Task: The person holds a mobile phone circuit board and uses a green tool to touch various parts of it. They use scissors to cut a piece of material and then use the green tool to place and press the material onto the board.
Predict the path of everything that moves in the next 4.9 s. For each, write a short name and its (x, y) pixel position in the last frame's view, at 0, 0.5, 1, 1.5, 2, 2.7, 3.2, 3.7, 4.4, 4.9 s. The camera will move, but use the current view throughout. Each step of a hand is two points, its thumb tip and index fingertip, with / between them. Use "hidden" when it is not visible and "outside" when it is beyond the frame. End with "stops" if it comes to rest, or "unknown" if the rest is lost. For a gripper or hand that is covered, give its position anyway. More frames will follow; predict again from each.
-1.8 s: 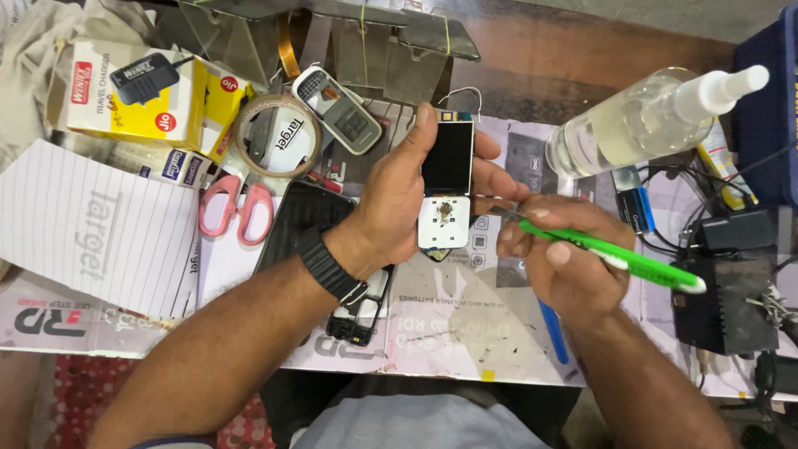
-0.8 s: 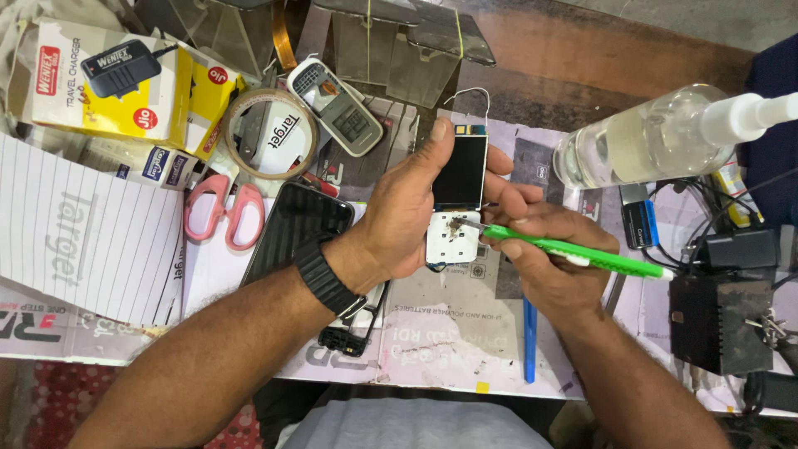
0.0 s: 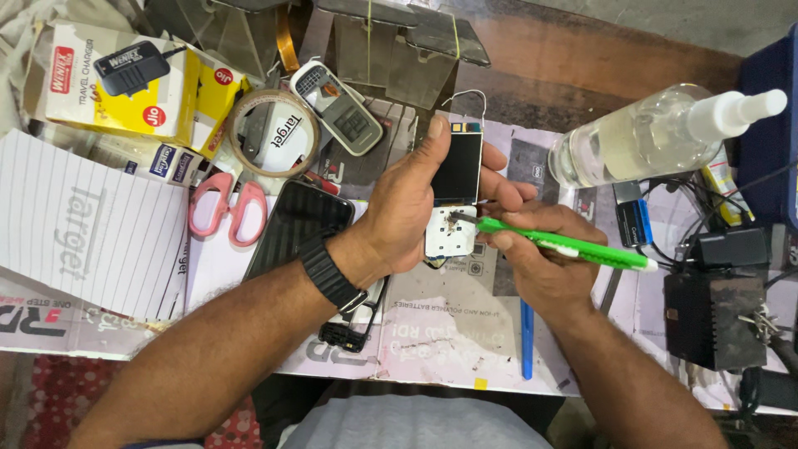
green utility knife: (561, 243) (563, 241) (563, 238) (563, 237) (563, 240) (561, 235) (559, 235) (556, 241) (544, 222) (541, 212)
left hand: (429, 118)/(503, 158) (429, 118)/(505, 159) (430, 117)/(503, 159) (433, 117)/(505, 157) (433, 117)/(504, 158) (436, 118)/(506, 158) (433, 117)/(501, 157) (433, 113)/(503, 154) (448, 115)/(511, 157) (452, 114)/(515, 161)

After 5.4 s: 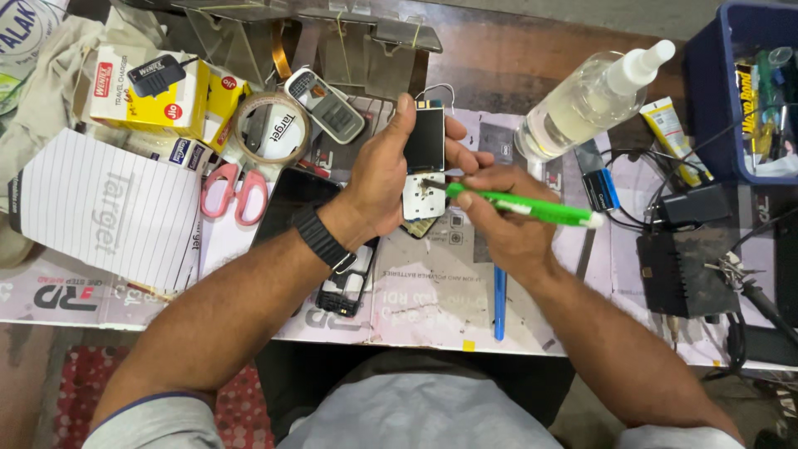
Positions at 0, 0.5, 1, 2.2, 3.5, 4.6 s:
phone circuit board with screen: (425, 162) (398, 142) (427, 345) (436, 266) (685, 299) (561, 213)
green utility knife: (519, 205) (540, 240) (504, 209) stops
left hand: (398, 97)/(460, 132) (358, 77)/(424, 104) (381, 317)/(443, 317) (432, 260)/(432, 255) (707, 323)/(677, 303) (611, 199)/(589, 194)
right hand: (466, 199)/(473, 185) (546, 224)/(552, 215) outside (578, 227)/(581, 233) outside (618, 270)/(626, 248)

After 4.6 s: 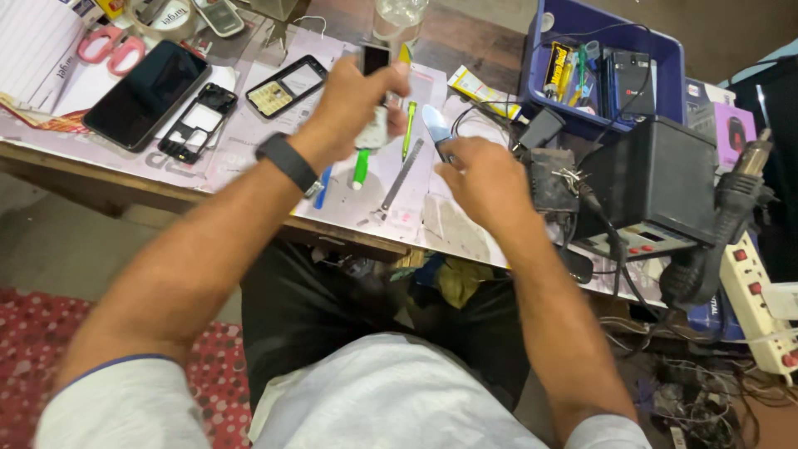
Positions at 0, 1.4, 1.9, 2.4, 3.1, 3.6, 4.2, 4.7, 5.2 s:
phone circuit board with screen: (373, 94) (328, 115) (310, 117) (274, 138) (264, 138) (316, 146) (405, 145) (405, 160) (407, 163)
green utility knife: (362, 165) (362, 165) (362, 165) (362, 165) (374, 132) (471, 167) (496, 197) (494, 197) (506, 196)
flat metal strip: (400, 177) (400, 177) (403, 190) hidden hidden hidden (452, 169) stops
left hand: (405, 74)/(401, 84) (338, 152)/(320, 129) (336, 132)/(321, 127) (293, 113)/(293, 113) (273, 107)/(281, 107) (305, 103)/(332, 106) (387, 91)/(428, 119) (399, 109)/(422, 132) (403, 115)/(422, 140)
right hand: (437, 170)/(445, 151) (479, 196)/(487, 188) (399, 164)/(406, 150) (394, 172)/(402, 154) (371, 141)/(372, 120) (441, 160)/(435, 138) (472, 185)/(462, 172) (466, 177)/(471, 162) (466, 178)/(472, 160)

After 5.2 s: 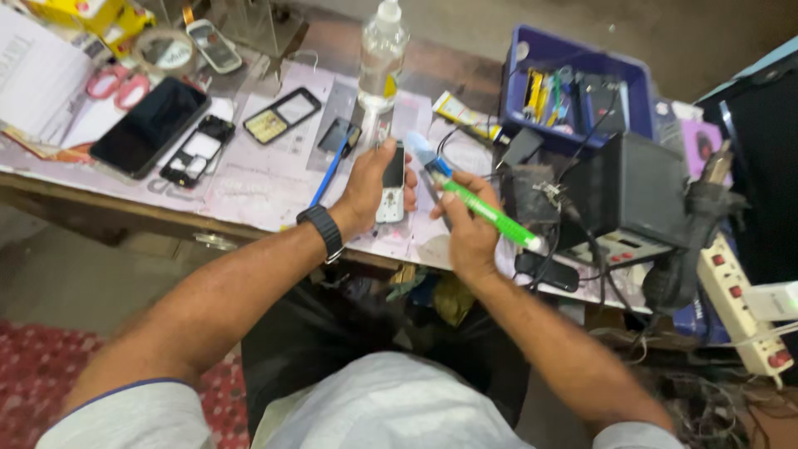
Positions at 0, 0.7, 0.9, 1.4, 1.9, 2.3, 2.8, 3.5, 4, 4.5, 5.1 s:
phone circuit board with screen: (391, 183) (386, 171) (386, 176) (386, 170) (393, 164) (389, 172) stops
green utility knife: (489, 212) (470, 196) (467, 185) (463, 185) (465, 182) (460, 183) stops
left hand: (386, 139)/(406, 161) (369, 126)/(404, 150) (366, 131)/(402, 152) (364, 129)/(404, 146) (373, 120)/(410, 135) (368, 130)/(406, 146) (364, 129)/(406, 147) (363, 127)/(406, 147) (365, 128)/(406, 148) stops
right hand: (448, 196)/(453, 179) (431, 197)/(432, 182) (430, 189)/(434, 175) (430, 190)/(431, 178) (442, 183)/(439, 176) (435, 186)/(434, 177) (435, 184)/(438, 179) (429, 189)/(433, 182) stops

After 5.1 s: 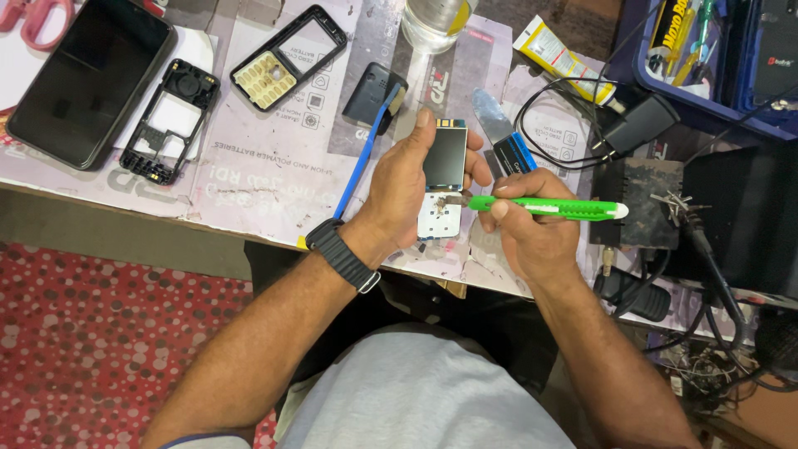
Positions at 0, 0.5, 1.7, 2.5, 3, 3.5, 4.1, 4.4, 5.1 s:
green utility knife: (544, 207) (544, 206) (544, 210) (542, 211) (535, 205) (538, 200) (526, 202) (523, 212) (522, 212)
left hand: (420, 110)/(477, 143) (422, 110)/(479, 143) (420, 111)/(477, 143) (417, 109)/(473, 139) (412, 106)/(472, 135) (418, 96)/(472, 124) (426, 99)/(465, 130) stops
right hand: (499, 206)/(506, 195) (499, 206)/(506, 195) (500, 206)/(508, 196) (495, 208)/(503, 198) (489, 206)/(497, 193) (487, 195)/(496, 185) (483, 205)/(489, 189) (480, 213)/(485, 199) (477, 213)/(482, 198)

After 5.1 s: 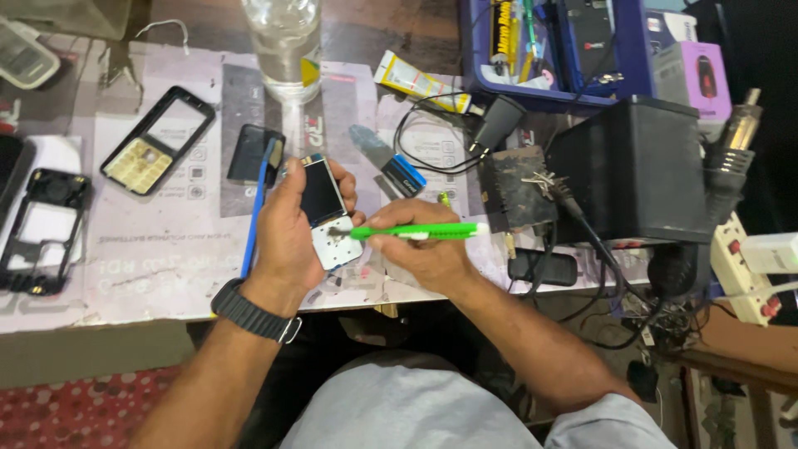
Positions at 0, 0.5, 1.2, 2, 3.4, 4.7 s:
green utility knife: (415, 232) (425, 230) (424, 230) (426, 228) (425, 217) (424, 217)
right hand: (376, 243)/(375, 229) (383, 239)/(387, 223) (384, 234)/(390, 222) (386, 233)/(391, 221) (389, 227)/(392, 213) (389, 228)/(391, 215)

